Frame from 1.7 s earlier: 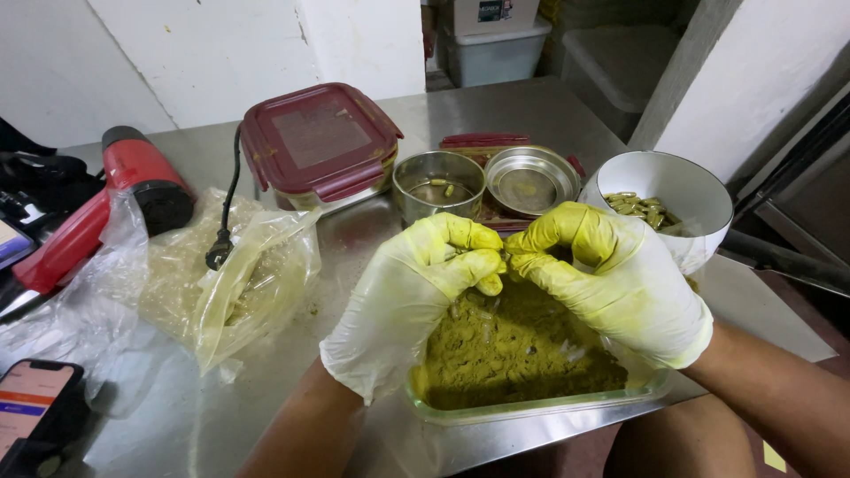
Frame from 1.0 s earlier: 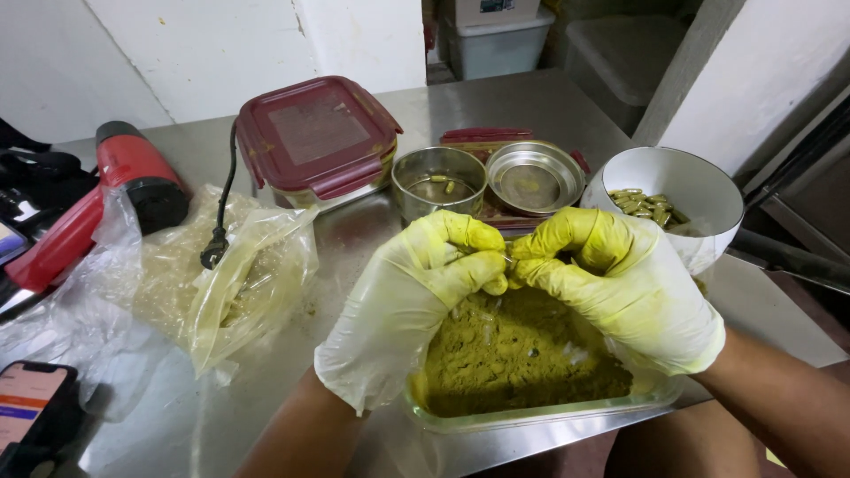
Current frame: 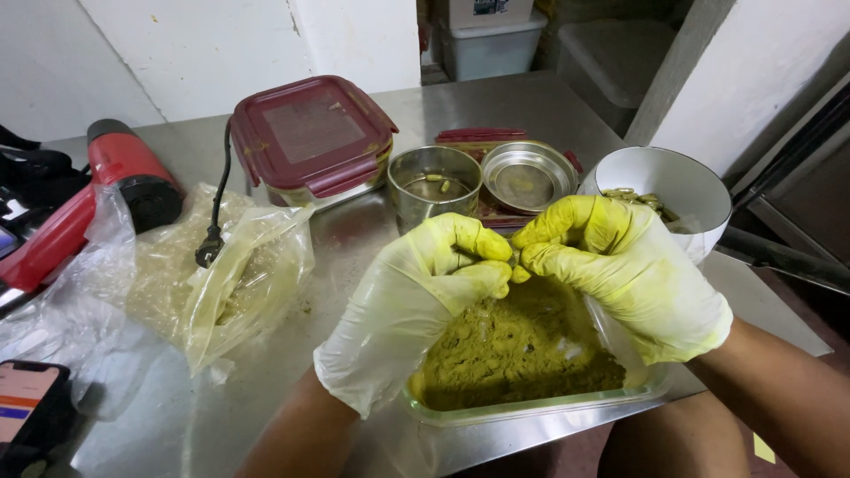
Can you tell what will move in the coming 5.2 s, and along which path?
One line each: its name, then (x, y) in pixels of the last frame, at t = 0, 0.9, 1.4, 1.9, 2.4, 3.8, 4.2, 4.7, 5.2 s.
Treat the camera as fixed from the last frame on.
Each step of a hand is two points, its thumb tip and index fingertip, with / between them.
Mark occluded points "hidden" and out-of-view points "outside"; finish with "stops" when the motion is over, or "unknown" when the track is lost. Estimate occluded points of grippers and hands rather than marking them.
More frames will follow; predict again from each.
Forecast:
left hand: (502, 275)/(504, 251) (499, 274)/(501, 255) (496, 268)/(496, 248) (498, 263)/(502, 247) (494, 262)/(495, 254) (428, 324)/(457, 274) (449, 289)/(449, 282) (517, 297)/(503, 274) (500, 297)/(497, 275)
right hand: (532, 254)/(525, 239) (526, 258)/(524, 248) (521, 259)/(521, 245) (515, 279)/(515, 259) (501, 283)/(506, 269) (507, 240)/(495, 236) (499, 288)/(514, 280) (502, 300)/(485, 287) (499, 281)/(493, 291)

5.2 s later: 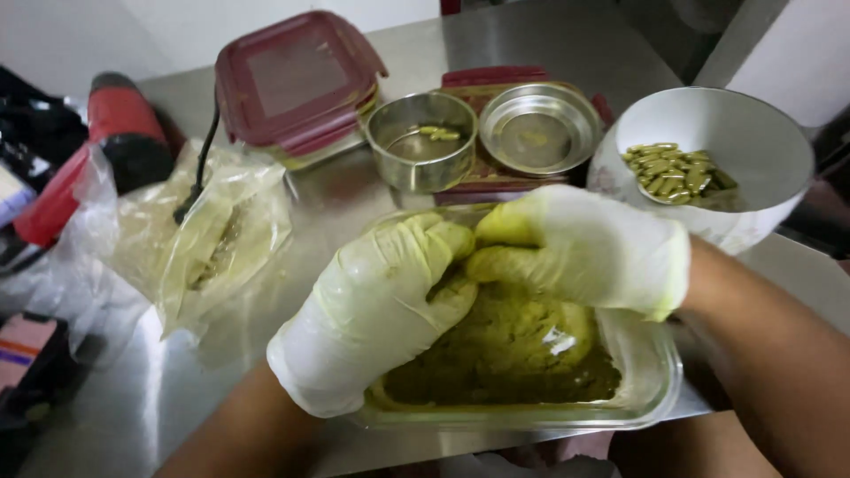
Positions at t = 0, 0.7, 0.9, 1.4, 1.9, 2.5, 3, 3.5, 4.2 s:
left hand: (468, 286)/(469, 258) (436, 277)/(449, 266) (423, 280)/(440, 277) (424, 350)/(437, 337) (452, 362)/(445, 352) (495, 299)/(490, 302) (387, 385)/(433, 348) (476, 357)/(473, 346) (478, 290)/(478, 301)
right hand: (471, 265)/(471, 273) (482, 256)/(505, 278) (496, 276)/(532, 289) (518, 299)/(545, 295) (535, 293)/(541, 296) (562, 278)/(560, 292) (554, 295)/(568, 291) (553, 292)/(565, 294) (570, 280)/(558, 295)

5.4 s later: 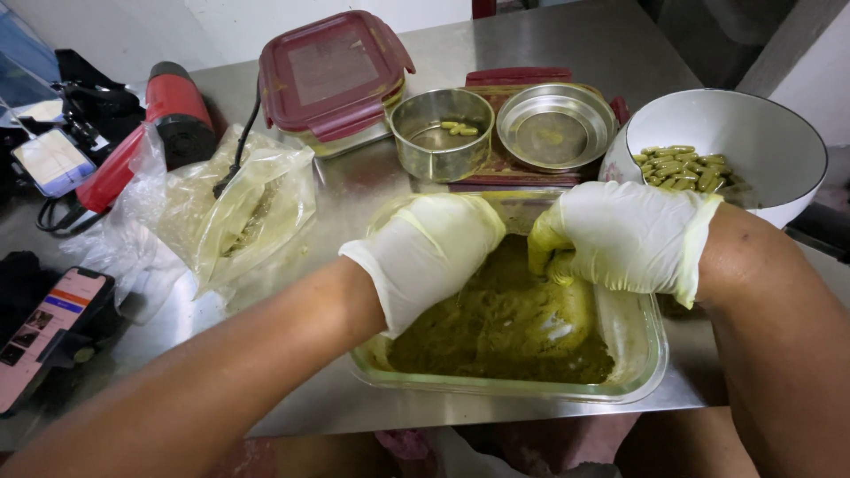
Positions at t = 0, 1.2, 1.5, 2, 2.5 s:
left hand: (463, 235)/(483, 226) (448, 259)/(483, 237) (485, 257)/(492, 262) (441, 302)/(490, 262) (473, 266)/(478, 270)

